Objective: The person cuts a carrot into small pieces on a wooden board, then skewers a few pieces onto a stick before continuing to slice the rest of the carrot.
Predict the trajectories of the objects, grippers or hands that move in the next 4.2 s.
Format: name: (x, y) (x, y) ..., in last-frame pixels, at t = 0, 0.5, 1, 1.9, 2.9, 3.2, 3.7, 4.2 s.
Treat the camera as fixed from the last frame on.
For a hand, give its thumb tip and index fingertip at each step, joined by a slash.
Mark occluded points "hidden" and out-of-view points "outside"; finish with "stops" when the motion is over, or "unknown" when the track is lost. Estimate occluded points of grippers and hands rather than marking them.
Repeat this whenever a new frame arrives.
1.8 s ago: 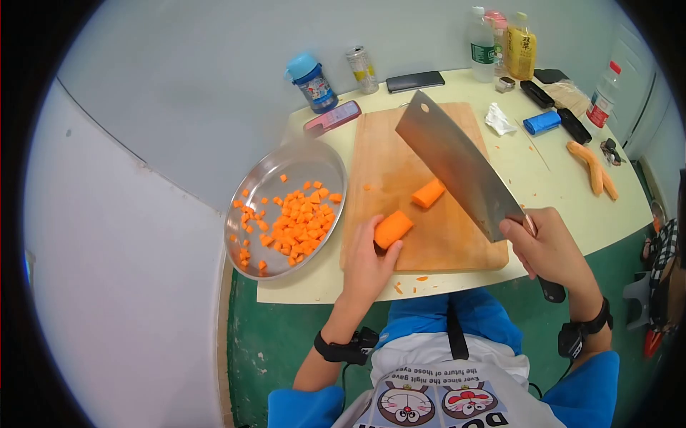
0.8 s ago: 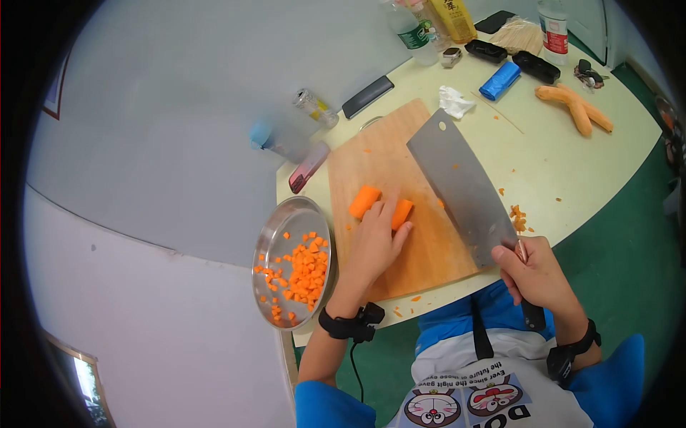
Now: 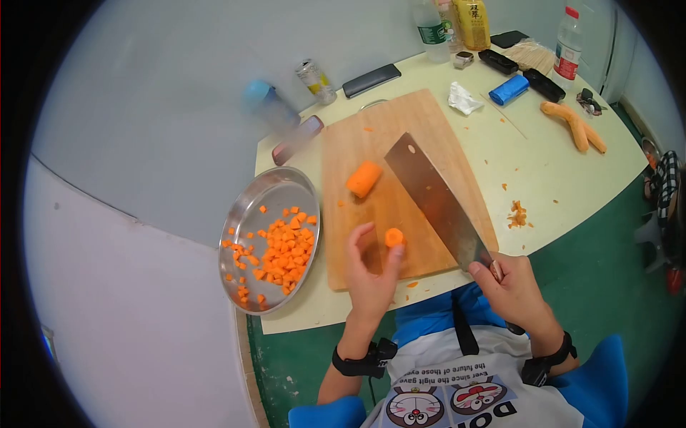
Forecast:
steel cleaver: (441, 208) (432, 222) (445, 210) (456, 214) (458, 223) (430, 230) (409, 235) (406, 242)
left hand: (396, 245)/(370, 227) (410, 214)/(399, 211) (401, 248)/(387, 230) (375, 231)/(375, 227) (411, 257)/(389, 241) (405, 255)/(387, 243) stops
right hand: (473, 266)/(488, 284) (472, 271)/(473, 260) (488, 265)/(489, 251) (503, 266)/(502, 251) (506, 267)/(507, 257) (494, 267)/(489, 255) (468, 271)/(468, 260) (473, 277)/(472, 261)

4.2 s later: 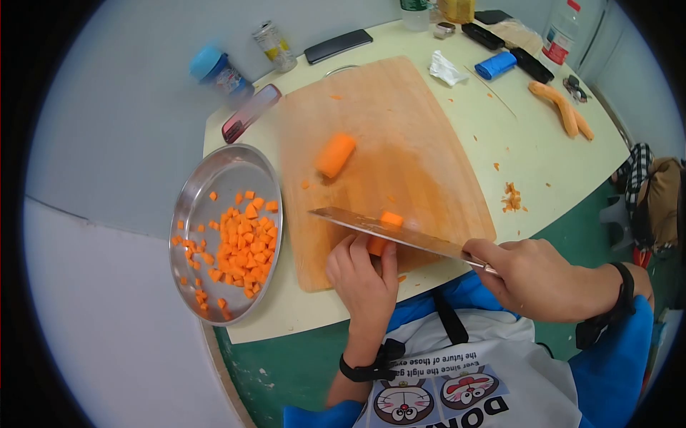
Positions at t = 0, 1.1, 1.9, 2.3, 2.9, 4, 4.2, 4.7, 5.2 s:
left hand: (391, 246)/(366, 232) (396, 249)/(368, 234) (397, 249)/(367, 233) (317, 223)/(292, 202) (330, 154)/(353, 185) (338, 149)/(357, 187) (341, 149)/(358, 188) (341, 153)/(356, 193) (328, 158)/(341, 190)
right hand: (483, 275)/(480, 256) (484, 276)/(491, 263) (483, 279)/(489, 264) (488, 282)/(486, 264) (498, 277)/(494, 258) (502, 270)/(487, 245) (501, 270)/(488, 246) (496, 271)/(489, 249) (479, 257)/(479, 243)

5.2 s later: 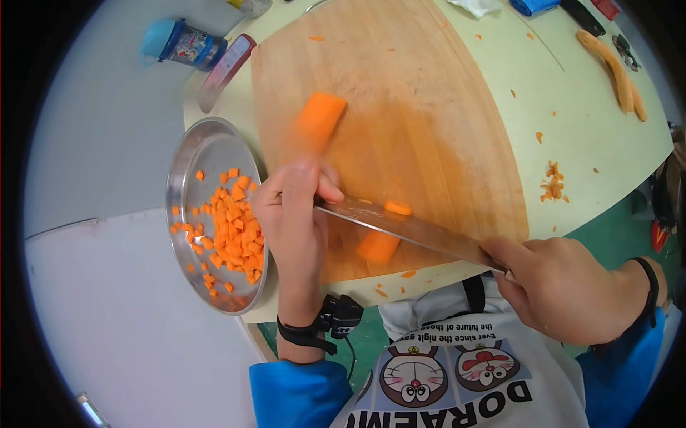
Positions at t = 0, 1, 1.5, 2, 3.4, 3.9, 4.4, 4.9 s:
steel cleaver: (409, 230) (422, 214) (379, 248) (378, 249) (361, 211) (350, 248) (368, 256) (367, 256)
thinner carrot chunk: (379, 244) (389, 243) (378, 256) (379, 275) (394, 244) hidden hidden hidden
left hand: (295, 156)/(321, 198) (391, 247)/(366, 237) (400, 244)/(375, 241) (393, 246)/(365, 232) (398, 248)/(377, 243) (396, 260)/(373, 246) stops
right hand: (503, 286)/(507, 267) (508, 288)/(513, 275) (489, 316)/(493, 292) (481, 315)/(480, 285) (452, 265)/(455, 249) (467, 320)/(463, 289) (484, 317)/(488, 304) (485, 314)/(493, 303)

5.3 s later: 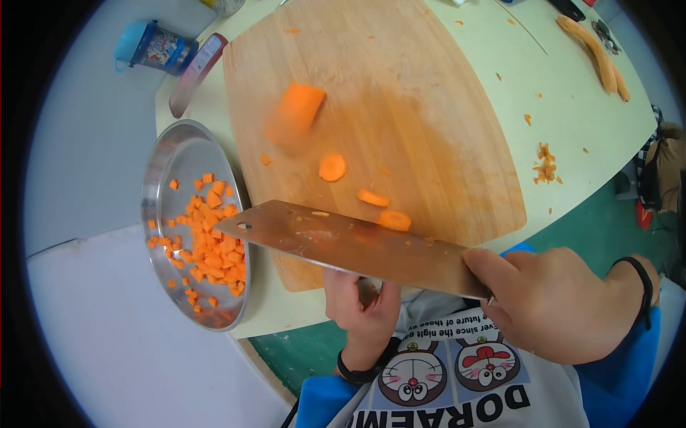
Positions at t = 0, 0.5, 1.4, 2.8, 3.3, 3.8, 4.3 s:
steel cleaver: (362, 247) (357, 236) (385, 240) (387, 257) (368, 233) (377, 243) hidden
left hand: (392, 260)/(367, 248) (393, 254)/(367, 244) (391, 246)/(360, 242) (383, 256)/(359, 246) (391, 249)/(363, 246) (384, 257)/(357, 253) (377, 258)/(360, 259)
right hand: (495, 297)/(504, 282) (489, 293)/(486, 271) (506, 294)/(516, 276) (513, 300)/(521, 280) (495, 271)/(496, 254) (511, 303)/(523, 284) unknown

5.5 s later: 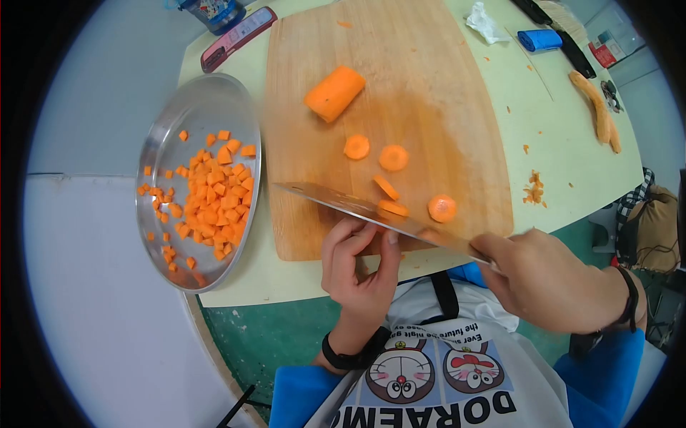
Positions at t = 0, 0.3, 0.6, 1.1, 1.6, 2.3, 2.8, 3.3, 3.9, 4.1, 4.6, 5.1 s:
steel cleaver: (386, 217) (402, 214) (413, 200) (395, 228) (396, 231) (408, 225) (406, 220) (398, 212) (379, 223) (366, 235) (357, 221) (358, 217)
thinner carrot chunk: (386, 227) (388, 223) (389, 224) (381, 221) (370, 226) stops
left hand: (388, 234)/(370, 228) (383, 231)/(368, 225) (377, 233)/(364, 221) (383, 232)/(365, 227) (329, 248)/(308, 238) (317, 172)/(354, 195) (306, 163)/(341, 185) (298, 141)/(331, 168) (275, 135)/(315, 155) (238, 153)/(280, 163) (266, 135)/(292, 158) (269, 137)/(297, 154)
right hand: (485, 279)/(496, 266) (485, 260)/(493, 254) (505, 271)/(506, 264) (501, 300)/(501, 282) (493, 302)/(495, 286) (494, 296)/(488, 279) (487, 294)/(484, 278) (474, 280)/(479, 276) (465, 289)/(482, 294) (436, 295)/(453, 291) (428, 294)/(446, 289) (422, 278)/(440, 279)

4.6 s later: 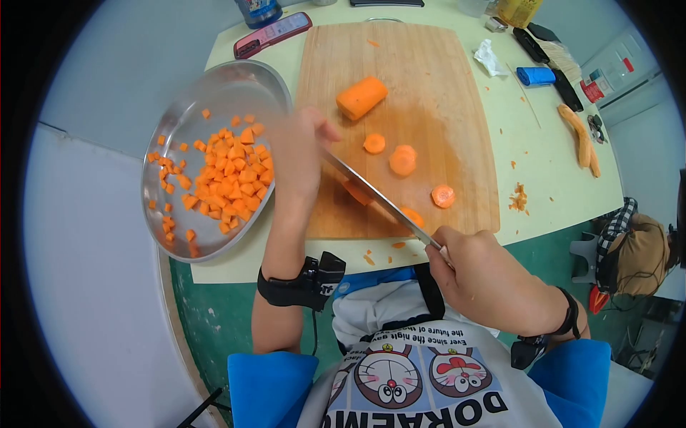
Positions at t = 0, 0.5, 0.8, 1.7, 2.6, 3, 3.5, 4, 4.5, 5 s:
steel cleaver: (375, 196) (376, 194) (386, 175) (442, 150) (383, 208) (385, 203) (385, 203) (383, 201) (424, 110) (423, 51)
thinner carrot chunk: (358, 192) (358, 192) (358, 192) (344, 181) (356, 209) stops
left hand: (313, 112)/(328, 136) (308, 118)/(327, 138) (282, 127)/(287, 111) (352, 195)/(332, 174) (307, 144)/(319, 132) (315, 142)/(337, 155) (314, 150)/(337, 163) (308, 150)/(333, 148) (343, 212)/(326, 183) (369, 218)/(351, 182)
right hand: (432, 263)/(446, 262) (426, 250)/(441, 255) (442, 223)/(457, 234) (517, 190)/(520, 156) (455, 264)/(457, 252) (450, 263)/(454, 251) (452, 256)/(456, 245) (449, 246)/(458, 243) (508, 175)/(511, 169) (449, 82)/(465, 79)

